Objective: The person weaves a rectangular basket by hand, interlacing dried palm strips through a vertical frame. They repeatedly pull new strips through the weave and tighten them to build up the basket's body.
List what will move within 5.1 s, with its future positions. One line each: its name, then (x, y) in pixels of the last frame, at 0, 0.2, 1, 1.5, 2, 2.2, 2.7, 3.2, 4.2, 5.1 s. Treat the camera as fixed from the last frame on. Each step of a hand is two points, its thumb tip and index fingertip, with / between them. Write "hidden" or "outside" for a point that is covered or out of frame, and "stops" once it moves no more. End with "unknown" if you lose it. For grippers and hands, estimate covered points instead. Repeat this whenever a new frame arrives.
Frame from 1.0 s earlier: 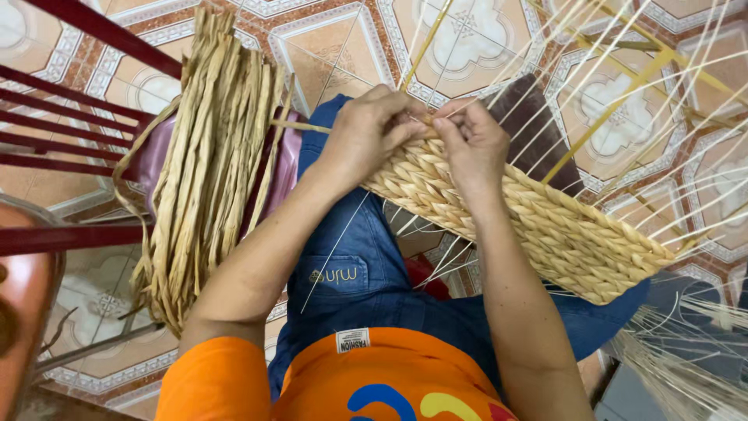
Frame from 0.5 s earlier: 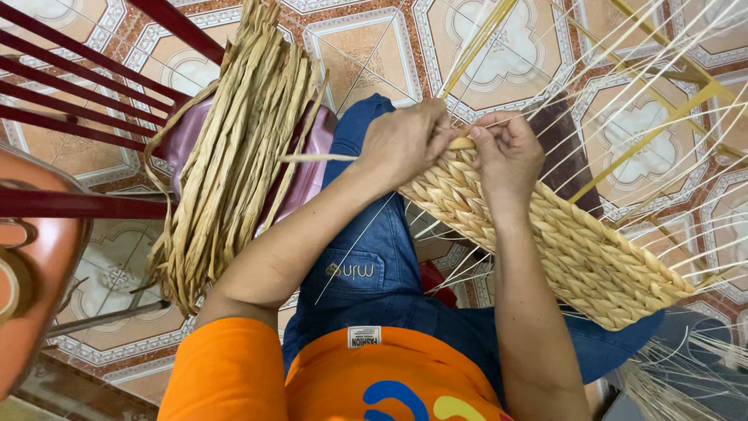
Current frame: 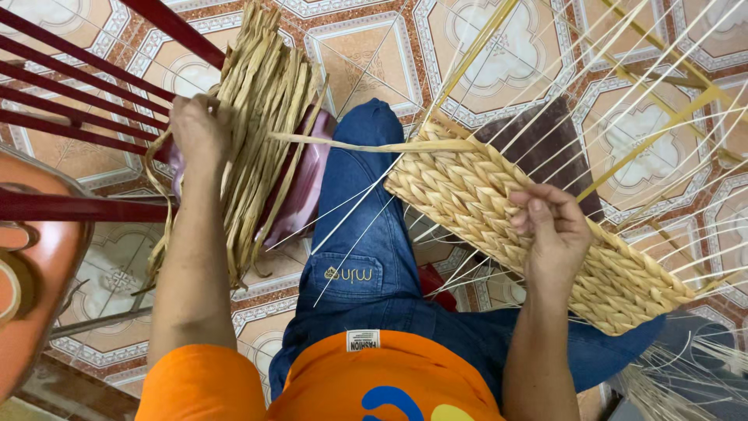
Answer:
partly woven rectangular basket: (532, 216) (532, 215) (620, 245) (620, 245) (601, 244) (592, 244) (593, 246) (598, 242) (586, 242) (590, 239)
long dried palm strip: (154, 152) (149, 156) (289, 159) (337, 107) (352, 65) (333, 71) (334, 74) (337, 72) (311, 86) (311, 108)
short dried palm strip: (374, 147) (374, 147) (374, 147) (374, 147) (432, 149) (323, 146) (323, 146) (314, 151) (485, 72) (396, 56)
left hand: (226, 107)/(213, 101) (216, 112)/(210, 114) (361, 169)/(365, 152) (498, 184)/(517, 143) (465, 129)/(458, 119) (472, 135)/(470, 125) (466, 150)/(473, 133) (461, 153)/(470, 132) (469, 116)/(461, 119) (432, 135)/(441, 119)
right hand: (534, 196)/(535, 184) (533, 198)/(531, 187) (533, 199)/(539, 170) (514, 180)/(521, 165) (504, 149)/(512, 124) (488, 139)/(495, 123) (486, 166)/(489, 167) (486, 134)/(492, 138) (478, 133)/(481, 125) (485, 113)/(484, 107)

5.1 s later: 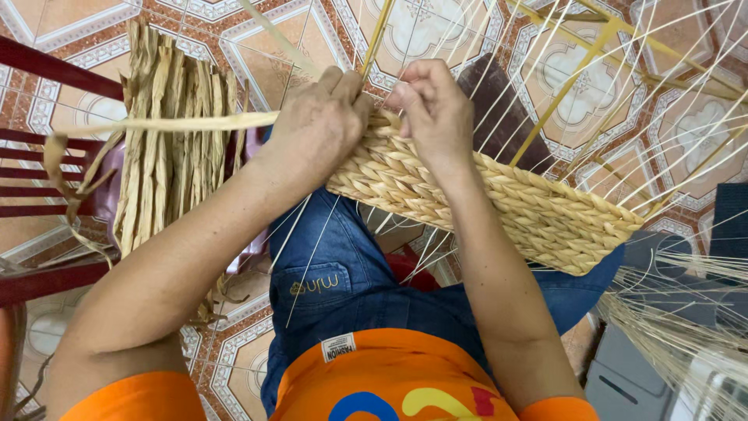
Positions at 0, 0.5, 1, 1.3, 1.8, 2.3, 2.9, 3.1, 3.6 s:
long dried palm strip: (169, 124) (151, 107) (159, 138) (162, 108) (173, 22) (317, 10) outside (306, 2) (292, 6)
short dried palm strip: (286, 44) (262, 65) (275, 64) (262, 60) (337, 90) (349, 125) (331, 143) (329, 150) (329, 150)
left hand: (350, 120)/(354, 101) (360, 125)/(344, 111) (359, 126)/(354, 115) (358, 116)/(359, 101) (352, 108)/(336, 81) (352, 110)/(332, 105) (346, 101)/(349, 93) (351, 88)/(363, 82) (349, 78)/(360, 84)
right hand: (400, 86)/(398, 80) (411, 86)/(402, 73) (387, 91)/(386, 93) (388, 89)/(385, 89) (361, 105)/(362, 99) (375, 94)/(380, 83) (372, 92)/(376, 82) (360, 101)/(366, 91) (365, 91)/(367, 80)

